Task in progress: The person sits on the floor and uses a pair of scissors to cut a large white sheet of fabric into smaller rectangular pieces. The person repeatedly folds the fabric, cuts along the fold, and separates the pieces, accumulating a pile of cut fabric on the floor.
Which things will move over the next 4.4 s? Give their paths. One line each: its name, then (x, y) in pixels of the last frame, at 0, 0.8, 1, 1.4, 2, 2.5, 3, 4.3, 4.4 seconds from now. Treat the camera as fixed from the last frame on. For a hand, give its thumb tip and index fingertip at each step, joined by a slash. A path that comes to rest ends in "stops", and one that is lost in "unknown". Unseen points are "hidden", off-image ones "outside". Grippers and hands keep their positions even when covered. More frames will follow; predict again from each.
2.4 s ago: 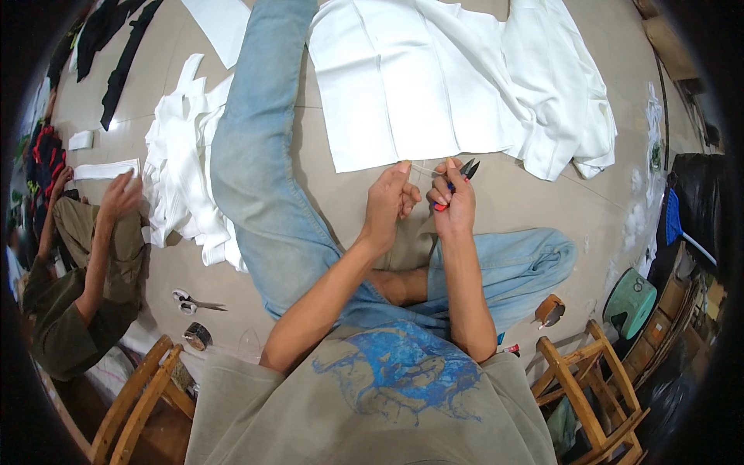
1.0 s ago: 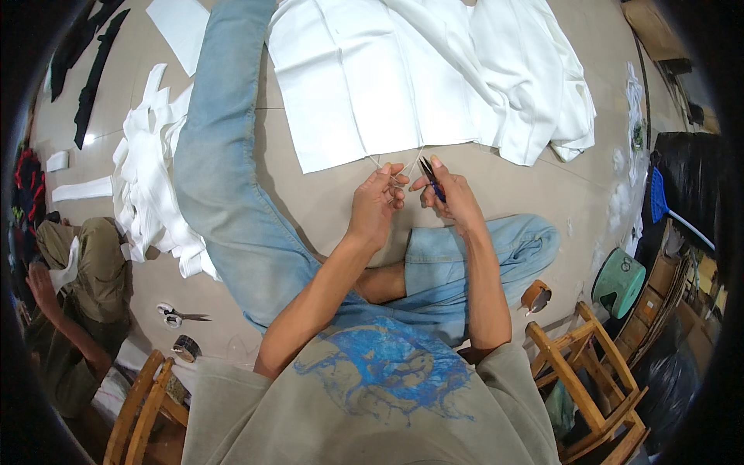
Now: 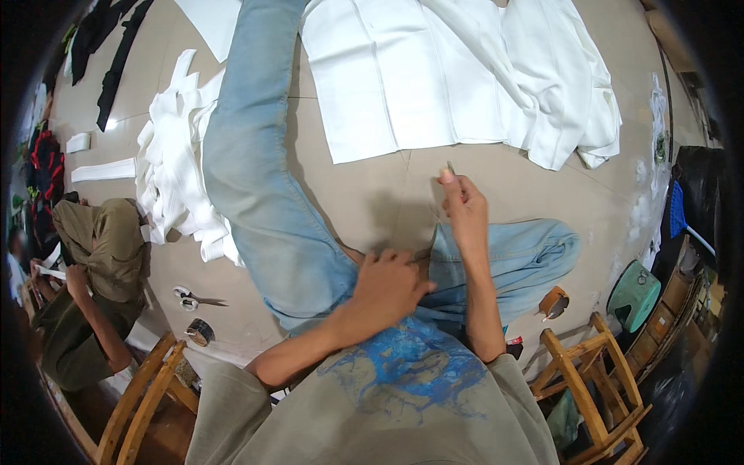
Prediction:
red and blue thread snips: (452, 173) (431, 153) (437, 151) (409, 188) (405, 183) (405, 182) (405, 182) (497, 185) (497, 185)
left hand: (431, 264)/(418, 245) (390, 140)/(385, 164) (390, 141)/(393, 162) (392, 148)/(402, 163) (387, 147)/(399, 157) (386, 148)/(396, 158) (386, 147)/(398, 159) (403, 134)/(394, 88) (395, 136)/(384, 91)
right hand: (446, 172)/(440, 192) (416, 139)/(405, 153) (418, 139)/(413, 156) (416, 163)/(396, 187) (408, 162)/(393, 187) (405, 160)/(393, 187) (405, 159)/(396, 186) (391, 172)/(405, 169) (396, 173)/(409, 173)

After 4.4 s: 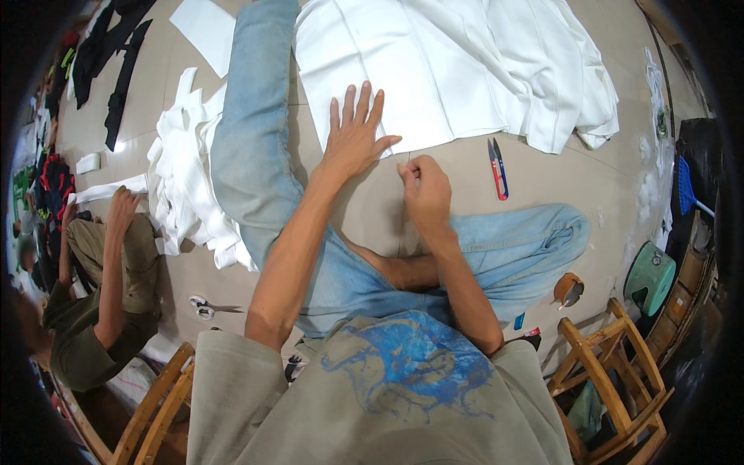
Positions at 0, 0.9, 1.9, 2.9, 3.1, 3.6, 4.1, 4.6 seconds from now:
left hand: (396, 134)/(381, 92) (421, 107)/(405, 70) (402, 72)/(376, 36) (394, 65)/(368, 33) unknown
right hand: (399, 169)/(412, 168) (471, 178)/(453, 190) (450, 210)/(456, 221) (527, 273)/(514, 288) (542, 327)/(529, 339) (468, 229)/(487, 208) (493, 194)/(475, 208) (514, 271)/(501, 290)

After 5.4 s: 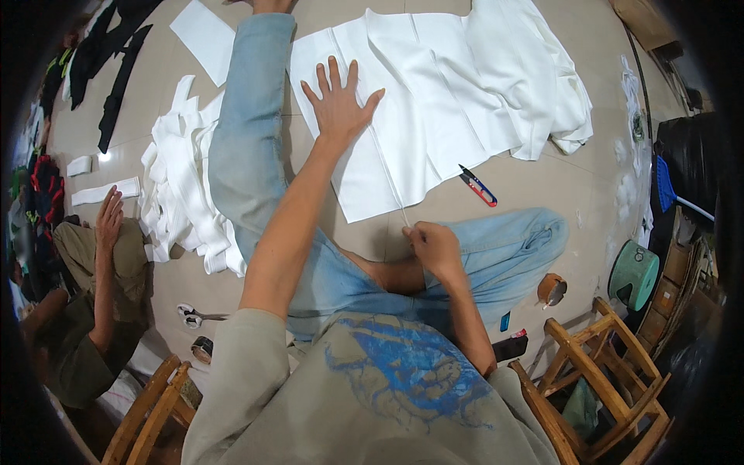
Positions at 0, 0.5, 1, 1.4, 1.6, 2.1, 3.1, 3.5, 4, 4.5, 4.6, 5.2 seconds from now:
large white fabric sheet: (439, 99) (439, 90) (438, 90) (437, 90) (438, 89) (438, 91) (443, 86) (441, 88) (447, 82) stops
left hand: (381, 94)/(352, 63) (377, 80)/(342, 52) unknown
right hand: (409, 228)/(419, 235) (436, 235)/(429, 242) (498, 193)/(486, 207) (504, 265)/(493, 281) (503, 298)/(497, 306) (438, 217)/(445, 234) (490, 220)/(479, 233) (518, 301)/(507, 315) (406, 190)/(415, 188) (489, 167)/(473, 182) (482, 183)/(469, 204) (435, 208)/(440, 210)

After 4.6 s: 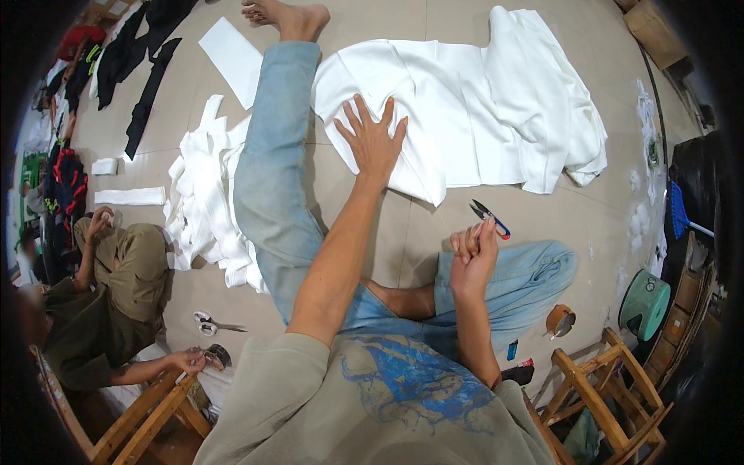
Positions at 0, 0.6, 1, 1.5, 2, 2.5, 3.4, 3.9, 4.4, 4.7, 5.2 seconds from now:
right hand: (495, 219)/(480, 238) (449, 241)/(454, 242) (485, 207)/(469, 209) (500, 256)/(489, 270) (501, 318)/(492, 334) (457, 231)/(452, 241) (490, 214)/(474, 230) (514, 280)/(496, 296) (481, 277)/(484, 283) (434, 232)/(441, 244) (433, 218)/(438, 218)

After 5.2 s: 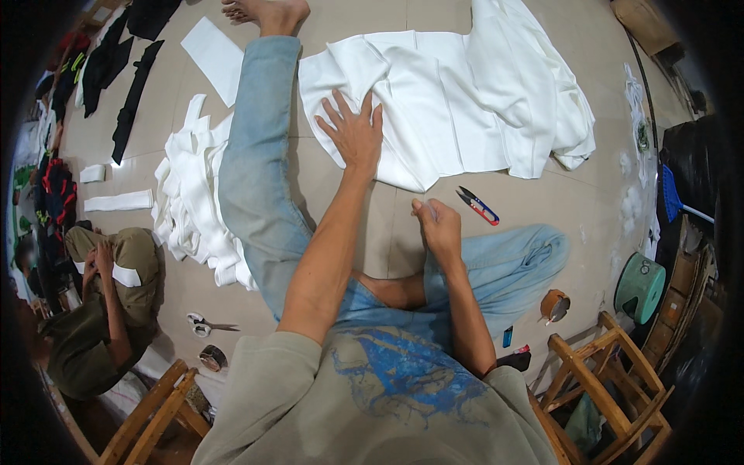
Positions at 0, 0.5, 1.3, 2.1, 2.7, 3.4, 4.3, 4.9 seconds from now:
left hand: (380, 108)/(368, 92) (379, 108)/(368, 92) (369, 100)/(356, 81) unknown
right hand: (419, 207)/(425, 206) (480, 190)/(468, 201) (473, 238)/(457, 240) (576, 196)/(569, 206) (595, 225)/(608, 229) (570, 238)/(568, 235) (524, 174)/(527, 165) (413, 174)/(424, 158)

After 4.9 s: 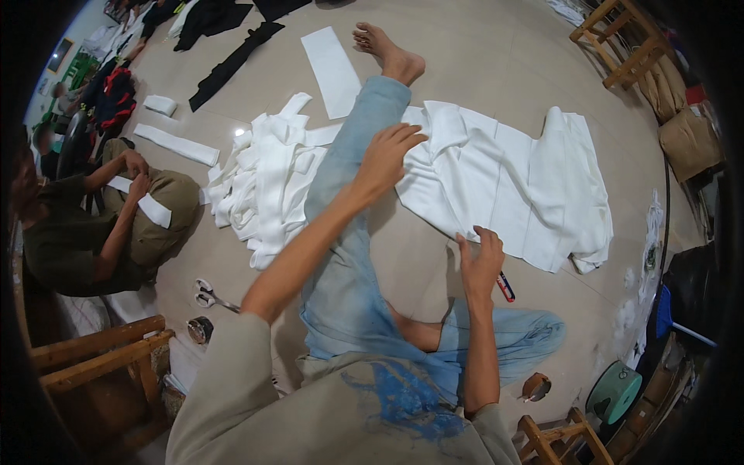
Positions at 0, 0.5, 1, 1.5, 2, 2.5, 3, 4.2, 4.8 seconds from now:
large white fabric sheet: (509, 186) (496, 183) (501, 181) (514, 187) (512, 191) (508, 194) (508, 191) (513, 195) (494, 201)
left hand: (398, 154)/(422, 140) (414, 128)/(418, 127) (410, 115)/(412, 115) (412, 107)/(414, 107) (413, 211)/(399, 190) (437, 237)/(445, 238) (441, 227)/(450, 227) (440, 196)/(450, 198) (386, 206)/(375, 199)
right hand: (461, 239)/(474, 230) (451, 235)/(461, 230) (460, 237)/(467, 241) (467, 275)/(471, 280) (480, 246)/(482, 239) (453, 245)/(467, 228) (483, 226)/(483, 216) (469, 208)/(477, 188) (474, 207)/(488, 189)

